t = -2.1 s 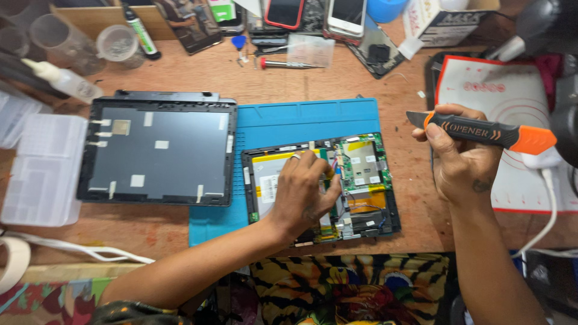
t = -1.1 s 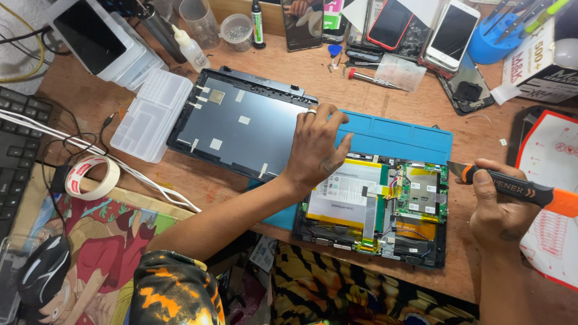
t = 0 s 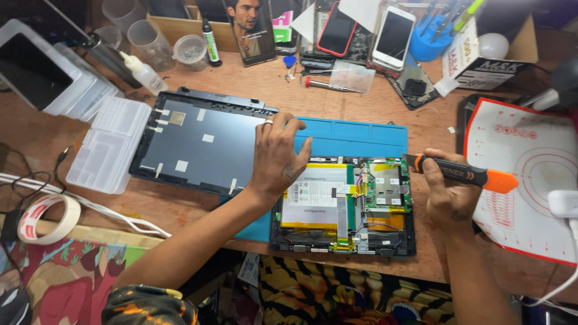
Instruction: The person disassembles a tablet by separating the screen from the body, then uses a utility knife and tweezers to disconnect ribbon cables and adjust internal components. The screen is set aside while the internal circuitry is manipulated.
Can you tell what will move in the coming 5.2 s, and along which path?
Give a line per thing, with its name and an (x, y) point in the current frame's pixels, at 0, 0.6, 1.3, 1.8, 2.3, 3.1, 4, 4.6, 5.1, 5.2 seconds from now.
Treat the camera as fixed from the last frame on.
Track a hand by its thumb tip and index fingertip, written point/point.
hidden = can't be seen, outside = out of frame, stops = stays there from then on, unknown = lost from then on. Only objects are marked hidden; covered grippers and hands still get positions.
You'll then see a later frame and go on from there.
black and orange opener knife: (461, 173) (466, 171) (463, 166) (445, 167) (458, 162) (483, 176) (336, 145) (326, 156) (317, 167) (316, 169)
left hand: (310, 141)/(303, 129) (313, 140)/(306, 129) (329, 157)/(323, 146) (366, 194)/(354, 171) (367, 199)/(363, 165) (365, 203)/(359, 165) (207, 210)/(188, 201) (206, 199)/(192, 190) (175, 180)/(195, 191) (147, 169)/(171, 172)
right hand: (429, 163)/(428, 154) (427, 160)/(428, 151) (421, 155)/(424, 143) (411, 152)/(414, 141) (415, 145)/(418, 137) (448, 159)/(430, 164) (347, 138)/(352, 119) (272, 135)/(271, 102) (237, 103)/(256, 102) (240, 98)/(263, 101)

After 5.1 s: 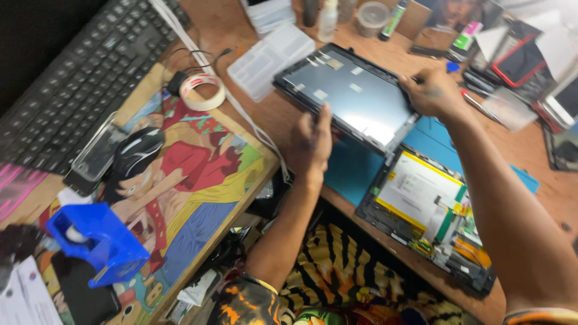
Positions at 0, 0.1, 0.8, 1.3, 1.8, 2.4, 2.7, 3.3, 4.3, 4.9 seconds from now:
dark tablet cover panel: (349, 97) (355, 88) (416, 64) (375, 116) (378, 109) (361, 106) (361, 105) (350, 103) stops
metal tweezers: hidden hidden hidden hidden hidden hidden hidden hidden (447, 52) (572, 208)
left hand: (326, 107)/(327, 126) (334, 83)/(338, 98) (382, 27)/(365, 60) (331, 88)/(335, 104) (338, 89)/(342, 100) (326, 82)/(323, 84) (318, 77)/(320, 78) (302, 66)/(301, 69) (420, 70)/(409, 74) (543, 203)/(539, 193)
right hand: (398, 79)/(409, 88) (408, 75)/(419, 90) (467, 71)/(478, 98) (431, 144)/(434, 163) (428, 149)/(426, 154) (398, 150)/(387, 151) (391, 153)/(380, 154) (386, 154)/(382, 148) (400, 129)/(394, 122) (547, 206)/(538, 199)

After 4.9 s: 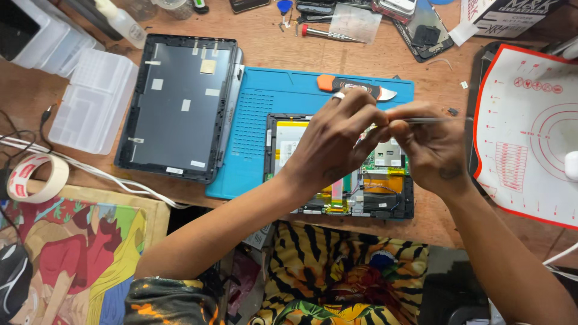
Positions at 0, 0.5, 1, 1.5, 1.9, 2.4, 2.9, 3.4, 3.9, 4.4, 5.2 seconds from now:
metal tweezers: (417, 120) (428, 140) (407, 145) (408, 146) (408, 146) (418, 141) (411, 143) (408, 147) (407, 147) (409, 144) (405, 142)
left hand: (388, 133)/(379, 123) (362, 146)/(350, 148) (356, 147)/(347, 151) (356, 149)/(348, 152) (356, 150)/(348, 154) (355, 150)/(349, 146) (359, 140)/(354, 134) stops
right hand: (397, 129)/(391, 120) (397, 146)/(405, 138) (382, 150)/(387, 144) (382, 150)/(388, 145) (381, 151)/(386, 147) (387, 147)/(393, 142) (386, 147)/(391, 141) (384, 150)/(389, 145) (383, 149)/(387, 145) (384, 146)/(388, 143) (380, 144)/(384, 141)

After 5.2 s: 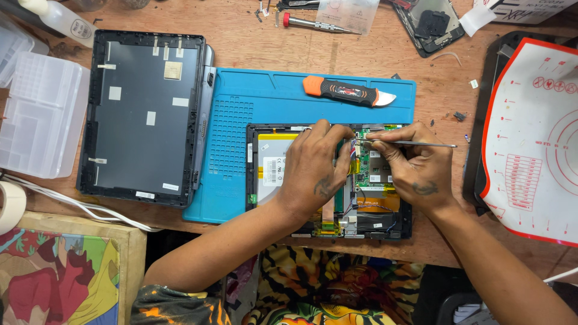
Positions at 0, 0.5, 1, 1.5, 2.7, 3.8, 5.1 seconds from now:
metal tweezers: (406, 143) (409, 145) (407, 148) (407, 149) (405, 149) (415, 142) (396, 160)

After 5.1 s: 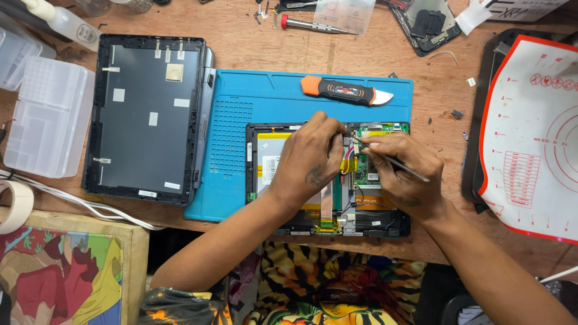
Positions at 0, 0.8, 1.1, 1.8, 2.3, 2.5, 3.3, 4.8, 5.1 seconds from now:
metal tweezers: (391, 159) (379, 166) (380, 168) (371, 182) (367, 184) (367, 184) (370, 184) (408, 153) (402, 155)
right hand: (366, 152)/(374, 147) (367, 158)/(365, 153) (366, 160)/(366, 154) (362, 171)/(359, 158) (360, 169)/(357, 158) (358, 168)/(356, 160) (358, 170)/(355, 160) (378, 146)/(391, 139) (372, 147)/(383, 143)

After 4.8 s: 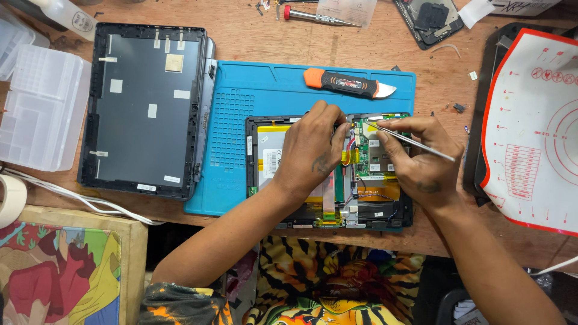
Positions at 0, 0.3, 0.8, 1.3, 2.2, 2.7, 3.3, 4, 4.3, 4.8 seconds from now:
metal tweezers: (411, 142) (404, 143) (386, 157) (378, 158) (382, 154) (371, 160) (376, 165) (382, 169) (383, 166) (397, 146)
right hand: (380, 135)/(393, 127) (374, 136)/(386, 131) (363, 140)/(371, 136) (359, 140)/(366, 135) (363, 141)/(375, 116) (356, 143)/(362, 127) (361, 146)/(362, 142) (365, 146)/(366, 143) (365, 143)/(368, 143) (371, 134)/(378, 132)

